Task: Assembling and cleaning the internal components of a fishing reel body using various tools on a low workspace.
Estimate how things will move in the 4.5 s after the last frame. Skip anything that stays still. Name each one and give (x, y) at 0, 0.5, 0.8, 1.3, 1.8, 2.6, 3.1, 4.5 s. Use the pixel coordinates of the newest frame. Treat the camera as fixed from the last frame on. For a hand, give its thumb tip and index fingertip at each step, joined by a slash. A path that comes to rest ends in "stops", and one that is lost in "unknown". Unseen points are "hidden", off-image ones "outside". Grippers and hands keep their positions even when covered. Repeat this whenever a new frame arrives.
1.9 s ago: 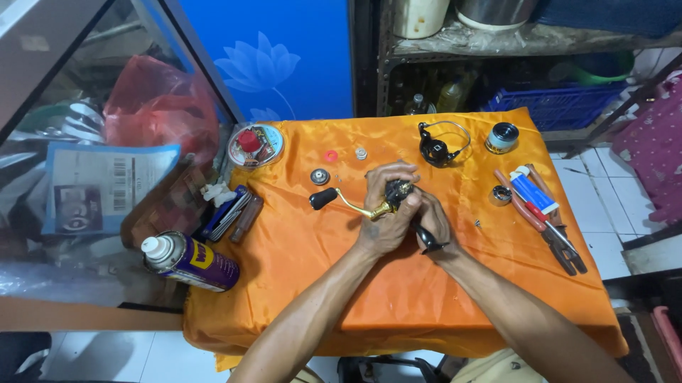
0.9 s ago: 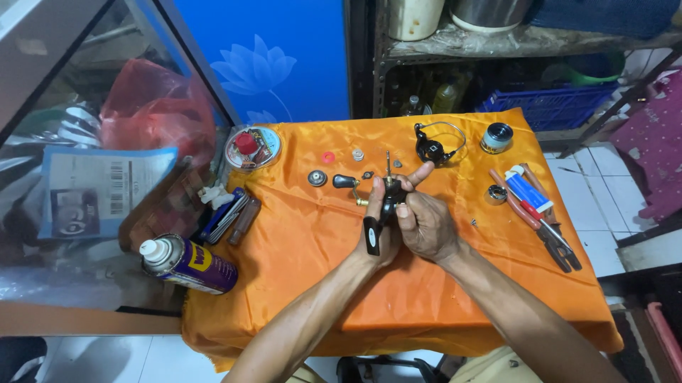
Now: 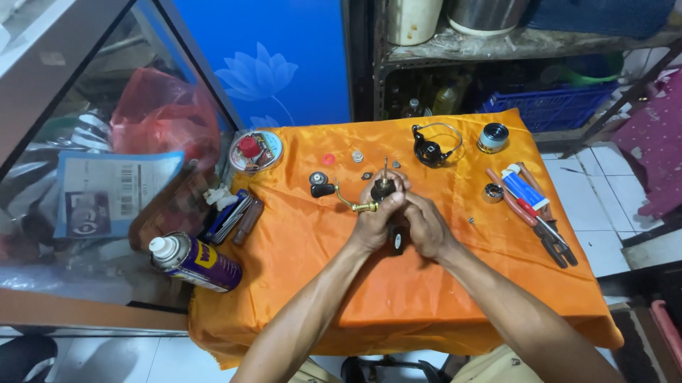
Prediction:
left hand: (401, 191)/(399, 186) (407, 197)/(398, 189) (407, 194)/(400, 189) (410, 196)/(403, 191) (414, 197)/(405, 189) (370, 175)/(401, 196) (393, 191)/(409, 197) (393, 183)/(395, 196)
right hand: (403, 202)/(399, 219) (407, 196)/(391, 212) (407, 200)/(392, 219) (407, 205)/(396, 219) (409, 210)/(395, 213) (398, 214)/(406, 216) (401, 204)/(399, 224) (392, 217)/(395, 232)

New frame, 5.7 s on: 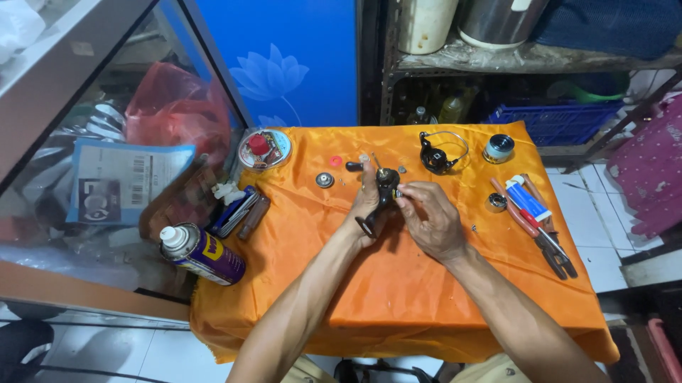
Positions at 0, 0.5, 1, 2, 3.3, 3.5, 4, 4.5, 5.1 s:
black fishing reel body with gold crank handle: (387, 185) (393, 180) (391, 181) (384, 180) (407, 226) (408, 226) (424, 208) (411, 200) (398, 186)
small silver screw cap: (396, 193) (404, 186) (413, 184) (432, 179) (415, 191) (418, 192) (432, 182) (445, 173) hidden
left hand: (367, 160)/(398, 180) (378, 164)/(370, 150) (382, 181)/(407, 163) (364, 167)/(395, 155) (403, 189)/(420, 204) (403, 186)/(427, 208) (394, 213)/(437, 190) (391, 179)/(425, 183) (376, 169)/(417, 167)
right hand: (400, 198)/(401, 188) (402, 188)/(407, 180) (403, 192)/(401, 184) (430, 181)/(433, 168) (404, 197)/(410, 184) (406, 193)/(414, 180) (438, 167)/(450, 161) (435, 168)/(445, 161) (442, 169)/(441, 161)

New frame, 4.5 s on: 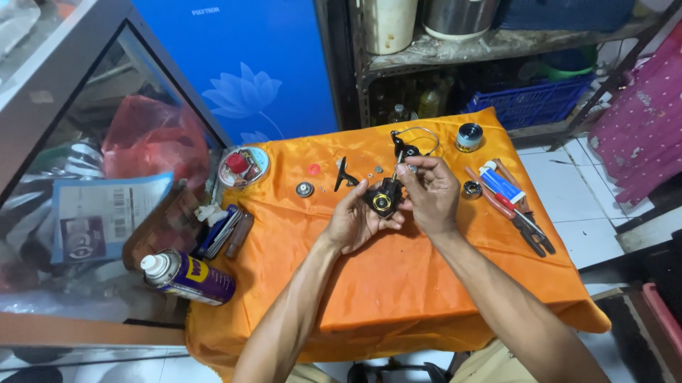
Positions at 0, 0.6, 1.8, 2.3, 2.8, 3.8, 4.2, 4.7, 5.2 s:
black fishing reel body with gold crank handle: (384, 199) (370, 187) (378, 181) (353, 179) (363, 180) stops
small silver screw cap: (412, 169) hidden hidden (374, 184) (367, 187) (370, 188) stops
left hand: (362, 181)/(396, 181) (346, 173)/(386, 166) (387, 193)/(324, 158) (333, 176)/(349, 160) (346, 181)/(361, 157) (348, 189)/(360, 156) (349, 189)/(361, 158) (355, 193)/(362, 157) (357, 193)/(354, 157)
right hand: (402, 165)/(411, 157) (406, 165)/(405, 158) (402, 168)/(393, 162) (370, 190)/(373, 175) (364, 195)/(368, 181) (370, 194)/(371, 180) (373, 192)/(368, 183) (372, 193)/(378, 182) (374, 194)/(375, 180)

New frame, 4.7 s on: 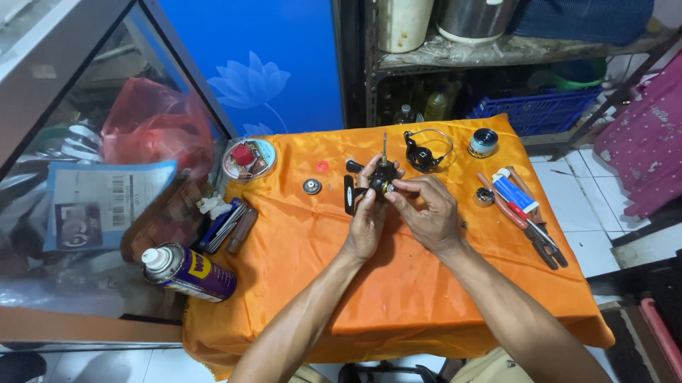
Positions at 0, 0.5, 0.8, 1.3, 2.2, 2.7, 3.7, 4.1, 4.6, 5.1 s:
black fishing reel body with gold crank handle: (382, 181) (381, 181) (380, 181) (384, 181) (333, 169) (369, 179) (377, 180) stops
small silver screw cap: (390, 188) (390, 188) (390, 188) (382, 203) (368, 228) (384, 185) (390, 185) stops
left hand: (372, 192)/(380, 155) (374, 193)/(372, 155) (377, 196)/(375, 157) (384, 198)/(379, 155) (312, 172)/(321, 142) (346, 182)/(360, 156) (380, 197)/(371, 156) (381, 199)/(377, 157) stops
right hand: (389, 194)/(395, 182) (391, 194)/(394, 180) (391, 194)/(394, 181) (394, 188)/(396, 192) (374, 236)/(367, 223) (385, 191)/(386, 178) (390, 189)/(394, 184) (394, 188)/(397, 195) (397, 189)/(399, 199) (401, 185)/(394, 202)

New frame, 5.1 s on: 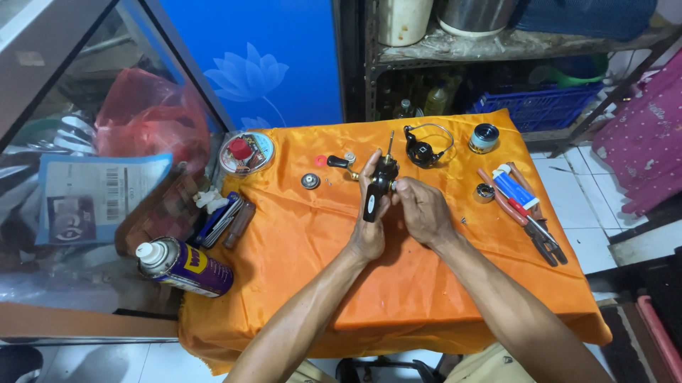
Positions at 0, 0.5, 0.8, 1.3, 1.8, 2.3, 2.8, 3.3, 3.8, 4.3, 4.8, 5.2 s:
black fishing reel body with gold crank handle: (383, 178) (390, 183) (386, 178) (386, 183) (381, 180) (387, 183) (385, 179) (411, 195) (412, 196) (413, 200) stops
left hand: (386, 196)/(379, 153) (397, 205)/(385, 158) (399, 202)/(378, 158) (403, 213)/(380, 159) (389, 205)/(376, 155) (408, 224)/(379, 159) (412, 219)/(376, 155) (440, 263)/(419, 163) (386, 184)/(378, 164) (395, 190)/(373, 147) (390, 189)/(378, 153) (362, 169)/(373, 167)
right hand: (402, 182)/(395, 199) (403, 186)/(400, 200) (399, 186)/(396, 196) (397, 192)/(399, 208) (390, 190)/(397, 193) (398, 190)/(396, 203) (397, 185)/(398, 199) (406, 171)/(395, 168) (441, 171)/(402, 182) (442, 171)/(402, 188) (432, 171)/(402, 191) (419, 173)/(404, 177)

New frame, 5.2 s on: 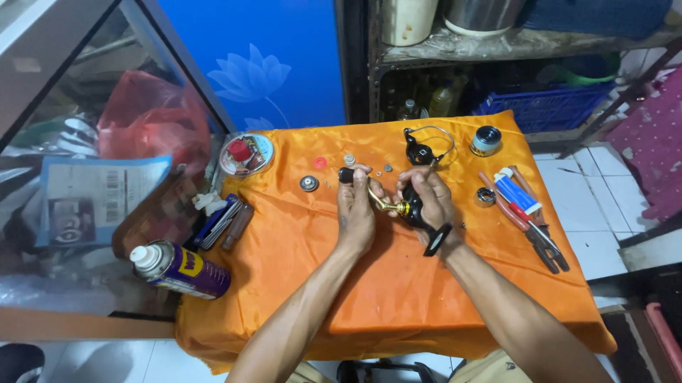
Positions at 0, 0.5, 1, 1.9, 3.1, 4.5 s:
black fishing reel body with gold crank handle: (413, 206) (415, 207) (421, 199) (414, 202) (371, 190) (391, 191)
left hand: (360, 171)/(371, 169) (372, 173)/(373, 164) (383, 197)/(398, 210) (399, 189)/(396, 169) (346, 176)/(370, 161) (402, 205)/(389, 176)
right hand: (417, 176)/(402, 179) (432, 170)/(408, 198) (440, 159)/(415, 178) (439, 184)/(411, 179) (382, 195)/(385, 183) (405, 192)/(405, 176)

